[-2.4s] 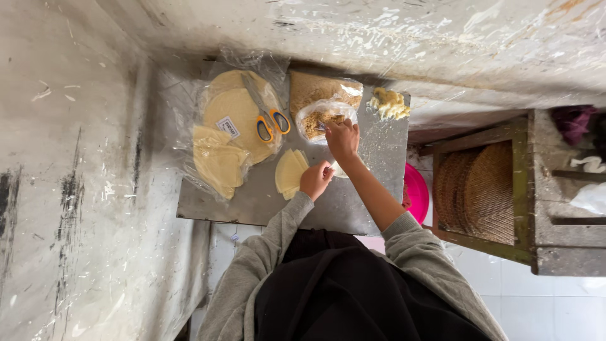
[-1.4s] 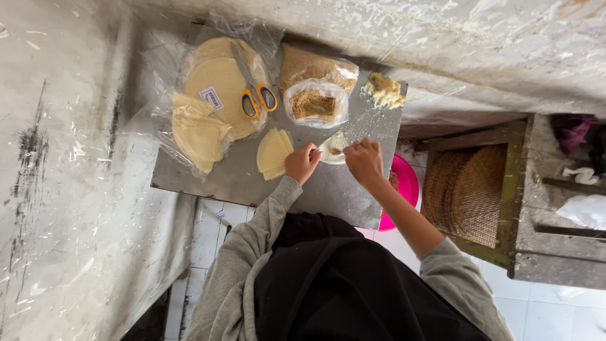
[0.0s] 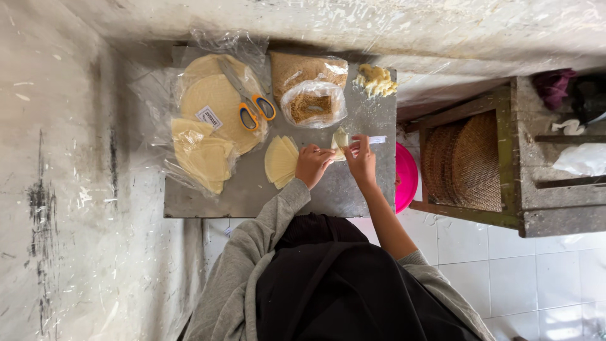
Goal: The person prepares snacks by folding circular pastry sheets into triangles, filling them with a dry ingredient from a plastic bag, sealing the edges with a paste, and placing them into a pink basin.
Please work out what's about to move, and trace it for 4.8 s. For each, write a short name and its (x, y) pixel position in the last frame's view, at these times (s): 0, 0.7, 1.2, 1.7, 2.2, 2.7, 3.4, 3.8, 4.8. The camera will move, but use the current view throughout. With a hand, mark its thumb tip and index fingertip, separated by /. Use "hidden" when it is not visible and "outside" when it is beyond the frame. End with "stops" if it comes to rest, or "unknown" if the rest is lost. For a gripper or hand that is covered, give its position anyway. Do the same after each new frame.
left hand: (331, 160)/(333, 154) (336, 144)/(332, 144) (341, 151)/(339, 148) (341, 142)/(335, 142) (340, 145)/(337, 144) (341, 142)/(335, 142) (342, 136)/(337, 136) (341, 139)/(339, 137) (324, 148)/(320, 144)
right hand: (346, 148)/(354, 139) (336, 146)/(345, 135) (350, 152)/(351, 147) (345, 144)/(349, 143) (350, 148)/(349, 144) (347, 143)/(349, 140) (353, 138)/(356, 134) stops

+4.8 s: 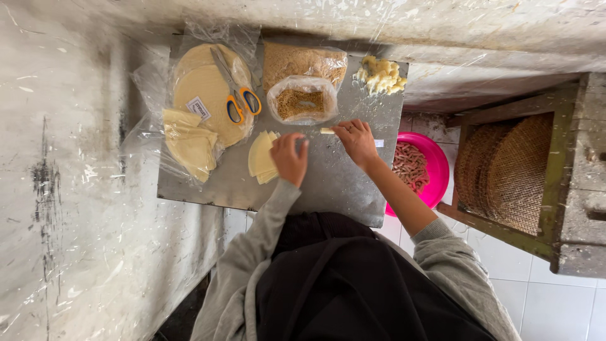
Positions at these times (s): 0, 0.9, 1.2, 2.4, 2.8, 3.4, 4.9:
triangular pastry sheet: (328, 131) (428, 174) hidden hidden hidden hidden hidden
triangular pastry sheet: (262, 155) (274, 149) (276, 153) (271, 154) (264, 149) (323, 143) (320, 142)
left hand: (306, 142)/(301, 137) (280, 155)/(277, 156) (283, 146)/(275, 137) (257, 146)/(255, 144) (259, 150)/(258, 142) (314, 144)/(309, 142) (312, 143)/(306, 142)
right hand: (341, 136)/(334, 129) (433, 171)/(434, 163) (383, 117)/(378, 99) (314, 151)/(313, 137) (283, 154)/(297, 123) (346, 148)/(337, 128) (346, 158)/(337, 133)

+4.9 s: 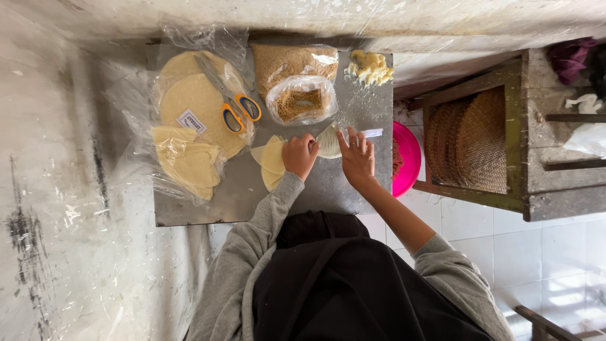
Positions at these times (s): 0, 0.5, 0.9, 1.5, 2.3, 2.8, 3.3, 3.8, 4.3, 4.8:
small white plastic scoop: (373, 133) (373, 133) (373, 133) (369, 135) (324, 109) (318, 102) (317, 106) (338, 140) (347, 133) (356, 127)
triangular pastry sheet: (329, 143) (326, 142) (327, 141) (340, 143) (328, 149) (332, 149) (336, 151) (336, 146) (327, 148) (344, 142)
left hand: (319, 144)/(312, 145) (318, 144)/(312, 144) (317, 143)/(310, 143) (322, 144)/(314, 145) (314, 121)/(298, 113) (323, 148)/(314, 139) (322, 151)/(318, 151) (320, 149)/(315, 147) (316, 150)/(311, 145) (328, 157)/(327, 146)
right hand: (352, 154)/(340, 131) (346, 152)/(327, 129) (345, 156)/(335, 134) (365, 144)/(370, 131) (327, 119)/(330, 108) (324, 108)/(323, 102) (322, 111)/(322, 106) (347, 146)/(345, 142) (353, 149)/(348, 147) (367, 136)/(371, 124)

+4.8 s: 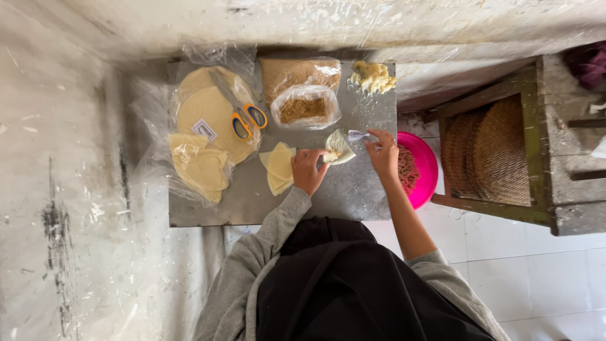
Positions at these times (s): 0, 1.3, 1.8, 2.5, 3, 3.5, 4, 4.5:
triangular pastry sheet: (338, 149) (330, 145) (335, 144) (350, 139) (341, 142) (335, 139) (340, 137) (343, 132)
left hand: (327, 164)/(325, 154) (326, 157)/(322, 154) (330, 155)/(327, 148) (334, 149)/(333, 147) (334, 145)/(329, 144) (329, 141)/(325, 140) (332, 140)/(329, 138) (332, 137)/(325, 134)
right hand: (366, 143)/(370, 132) (329, 154)/(334, 142) (338, 158)/(341, 151) (346, 153)/(344, 148) (341, 148)/(347, 143) (339, 144)/(339, 141) (342, 143)/(343, 136) (348, 140)/(342, 134)

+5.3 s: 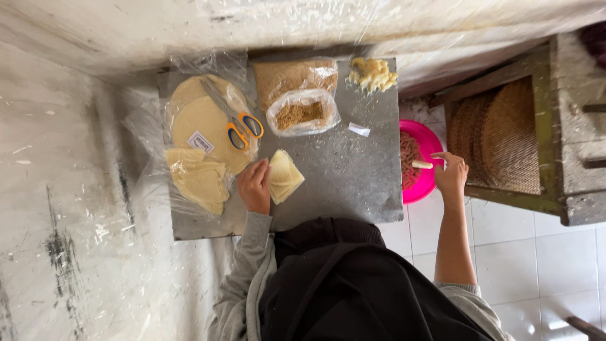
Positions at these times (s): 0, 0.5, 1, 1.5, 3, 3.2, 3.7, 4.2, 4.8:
triangular pastry sheet: (284, 174) (344, 146) (341, 144) (334, 145) (335, 144) (335, 143) (338, 143) (333, 144) (333, 145)
left hand: (269, 168)/(266, 162) (331, 148)/(325, 138) (324, 152)/(321, 147) stops
right hand: (436, 164)/(433, 154) (389, 115)/(375, 89) (378, 124)/(360, 116) (357, 150)/(346, 131) (353, 157)/(343, 139) (359, 157)/(346, 149) (346, 173)/(346, 156) (347, 159)/(342, 134) (353, 152)/(338, 128)

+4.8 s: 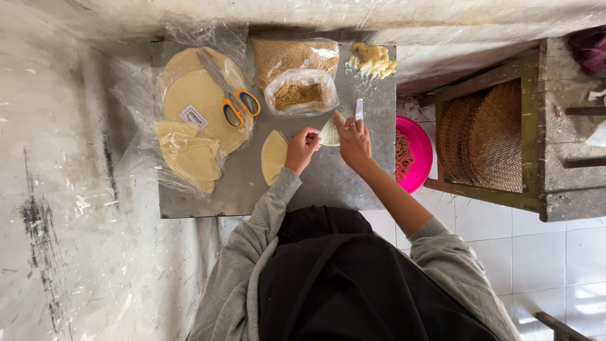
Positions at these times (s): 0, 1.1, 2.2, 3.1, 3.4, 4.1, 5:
small white plastic scoop: (359, 109) (359, 109) (332, 106) (313, 99) (334, 125) hidden (364, 116)
triangular pastry sheet: (330, 132) (331, 131) (335, 133) (329, 138) (332, 135) (332, 131) (345, 130)
left hand: (321, 139)/(319, 134) (320, 139)/(318, 135) (321, 138)/(319, 135) (321, 140)/(319, 137) (320, 139)/(319, 136) (321, 138)/(316, 133) (336, 147)/(338, 140)
right hand: (350, 139)/(337, 113) (348, 145)/(345, 121) (342, 110)/(345, 109) (317, 105)/(321, 102) (340, 130)/(342, 126) (361, 140)/(358, 137) (355, 134)/(360, 131)

